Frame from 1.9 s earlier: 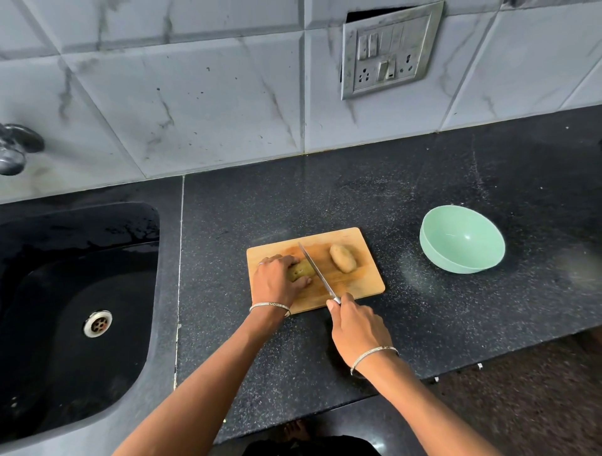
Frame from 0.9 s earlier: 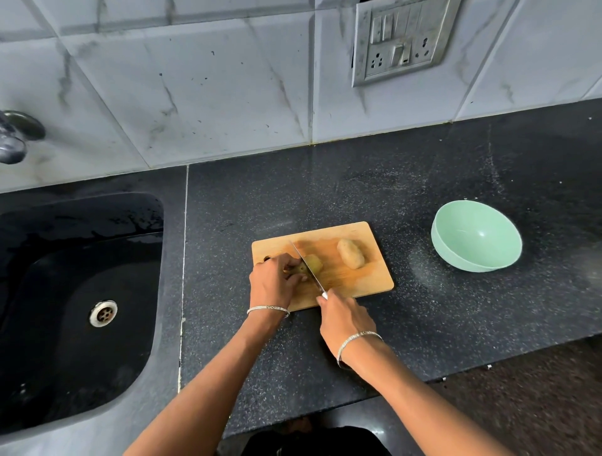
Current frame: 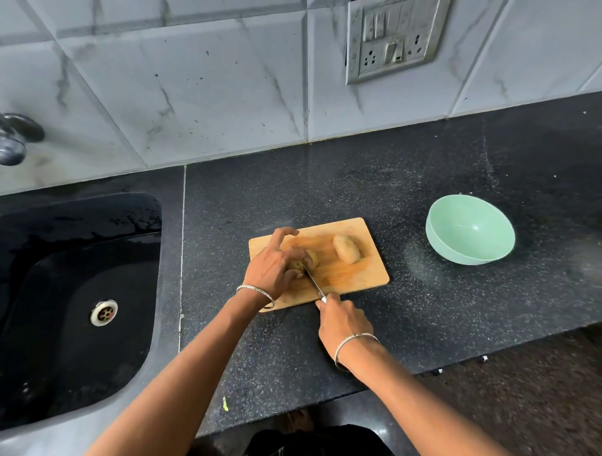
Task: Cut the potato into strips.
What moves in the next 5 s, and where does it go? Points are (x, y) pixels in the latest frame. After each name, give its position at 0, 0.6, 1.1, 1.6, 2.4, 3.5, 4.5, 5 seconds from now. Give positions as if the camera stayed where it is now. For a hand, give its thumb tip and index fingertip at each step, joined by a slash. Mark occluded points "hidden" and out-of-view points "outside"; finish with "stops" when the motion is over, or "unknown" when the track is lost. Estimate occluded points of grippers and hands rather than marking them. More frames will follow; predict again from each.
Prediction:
kitchen knife with black handle: (315, 283) (343, 282) (316, 285) (308, 277) (313, 288) (361, 304) (346, 276) (315, 286)
left hand: (298, 273)/(310, 265) (303, 277)/(289, 251) (299, 276)/(291, 264) (298, 276)/(291, 265) (300, 277)/(290, 264) (302, 275)/(297, 245) (313, 274)/(302, 247) (301, 271)/(295, 263)
right hand: (320, 297)/(329, 302) (349, 295)/(359, 313) (322, 297)/(332, 302) (315, 291)/(323, 295) (318, 301)/(328, 304) (372, 316)/(386, 339) (349, 289)/(360, 301) (321, 299)/(330, 311)

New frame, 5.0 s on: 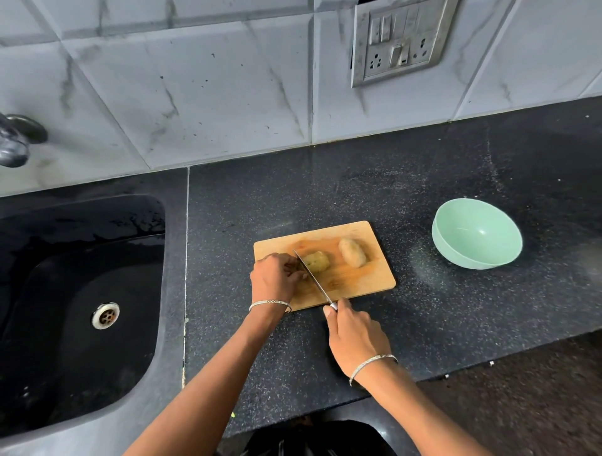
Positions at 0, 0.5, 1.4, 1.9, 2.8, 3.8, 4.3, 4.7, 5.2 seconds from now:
kitchen knife with black handle: (323, 291) (316, 285) (317, 288) (326, 301) (319, 294) (316, 289) (321, 292) (309, 292) (316, 289)
left hand: (307, 274)/(301, 267) (301, 275)/(301, 271) (300, 278)/(301, 254) (305, 274)/(318, 273) (299, 273)/(296, 267) (300, 272)/(299, 267) (302, 274)/(298, 271) (290, 275)/(289, 268) (284, 270)/(289, 264)
right hand: (328, 304)/(337, 315) (326, 299)/(332, 303) (324, 302)/(331, 306) (331, 316)/(339, 322) (326, 307)/(335, 311) (324, 302)/(330, 305) (326, 306)/(332, 317) (312, 305)/(319, 328) (320, 302)/(326, 316)

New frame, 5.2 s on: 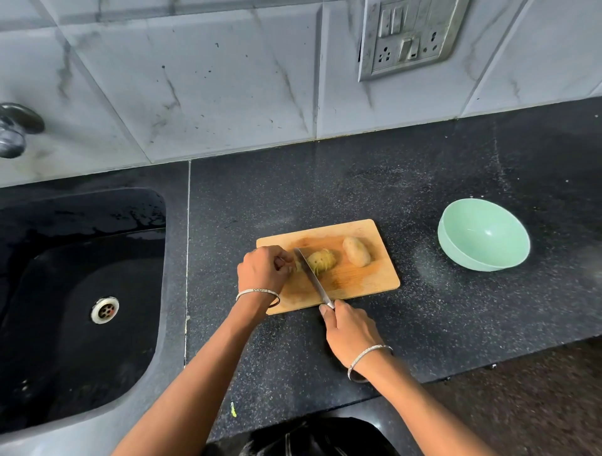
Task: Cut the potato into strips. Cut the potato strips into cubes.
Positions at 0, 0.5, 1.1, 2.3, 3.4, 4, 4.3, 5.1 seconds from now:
kitchen knife with black handle: (320, 289) (315, 290) (307, 298) (329, 287) (324, 285) (319, 287) (317, 284) (318, 293)
left hand: (287, 268)/(292, 262) (295, 268)/(297, 263) (285, 265)/(286, 263) (307, 269)/(299, 260) (304, 273)/(299, 260) stops
right hand: (324, 302)/(330, 316) (317, 303)/(323, 321) (308, 313)/(314, 325) (335, 301)/(341, 312) (325, 299)/(333, 312) (324, 301)/(331, 312) (322, 296)/(328, 306) (321, 307)/(328, 319)

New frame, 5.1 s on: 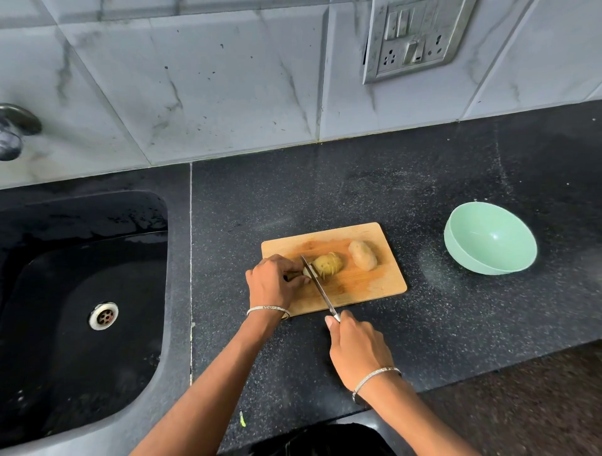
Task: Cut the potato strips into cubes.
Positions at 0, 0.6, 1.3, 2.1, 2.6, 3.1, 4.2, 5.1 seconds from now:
kitchen knife with black handle: (326, 299) (323, 295) (328, 309) (346, 311) (332, 307) (340, 301) (339, 307) (353, 298)
left hand: (310, 278)/(305, 268) (305, 275)/(305, 265) (308, 280)/(304, 269) (297, 274)/(304, 267) (296, 277)/(300, 261) (295, 275)/(304, 251) (285, 287)/(266, 256) (318, 263)/(328, 245)
right hand: (331, 313)/(337, 325) (325, 309)/(331, 323) (332, 322)/(340, 332) (355, 324)/(363, 341) (338, 322)/(346, 328) (348, 314)/(355, 320) (345, 321)/(357, 335) (357, 310)/(373, 334)

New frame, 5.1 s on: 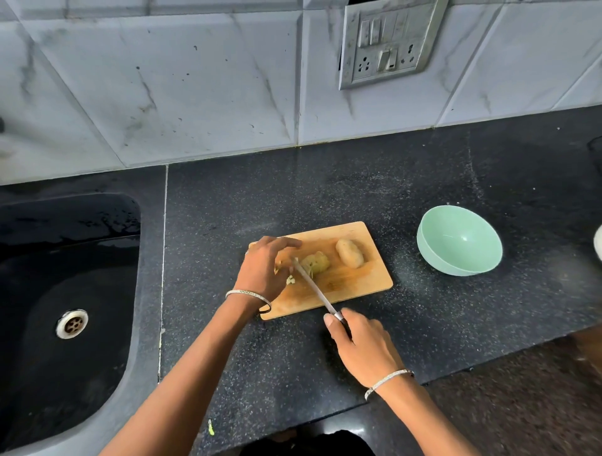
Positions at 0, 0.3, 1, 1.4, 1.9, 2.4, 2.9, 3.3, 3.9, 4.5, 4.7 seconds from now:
kitchen knife with black handle: (325, 300) (329, 298) (333, 287) (332, 288) (330, 289) (336, 290) (324, 295) (331, 291) (337, 283) stops
yellow-brown potato: (315, 263) (315, 263) (315, 261) (315, 261) (316, 261) (316, 262) (316, 262) (324, 260) stops
left hand: (292, 266)/(302, 248) (289, 262)/(292, 259) (314, 271)/(300, 259) (314, 270)/(301, 255) (313, 269)/(300, 260) (314, 272)/(301, 255) (304, 284)/(287, 250) (303, 284)/(285, 250) (315, 269)/(300, 246) (322, 263)/(313, 251) (323, 263)/(312, 251)
right hand: (328, 313)/(344, 336) (336, 313)/(360, 329) (336, 308)/(358, 327) (335, 307)/(354, 328) (334, 306)/(349, 328) (338, 308)/(358, 331) (328, 309)/(338, 320) (334, 306)/(341, 321) (339, 301)/(345, 319) (344, 298)/(351, 315) (344, 298)/(352, 316)

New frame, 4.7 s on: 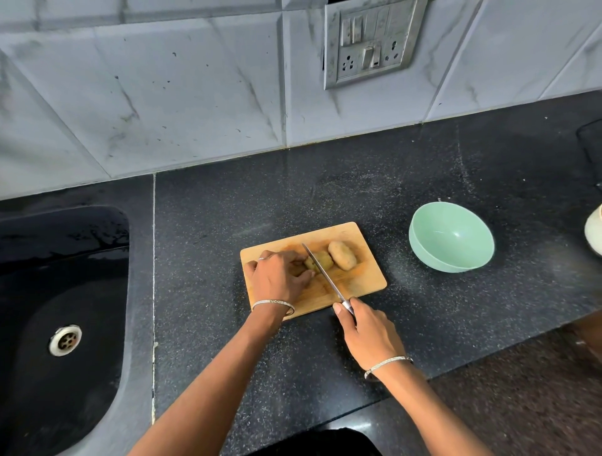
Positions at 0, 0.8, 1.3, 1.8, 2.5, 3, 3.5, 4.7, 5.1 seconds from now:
kitchen knife with black handle: (333, 286) (326, 288) (316, 292) (326, 303) (314, 291) (311, 290) (322, 285) (310, 292) (337, 279)
left hand: (315, 267)/(304, 255) (305, 275)/(295, 257) (301, 271)/(295, 261) (304, 272)/(295, 260) (299, 271)/(292, 261) (295, 268)/(292, 263) (290, 266)/(286, 259) (271, 260)/(278, 256) (287, 259)/(279, 256)
right hand: (338, 302)/(347, 319) (330, 303)/(338, 322) (320, 303)/(325, 317) (337, 319)/(341, 340) (323, 303)/(326, 326) (316, 304)/(322, 322) (330, 297)/(334, 317) (321, 299)/(328, 330) (346, 291)/(347, 322)

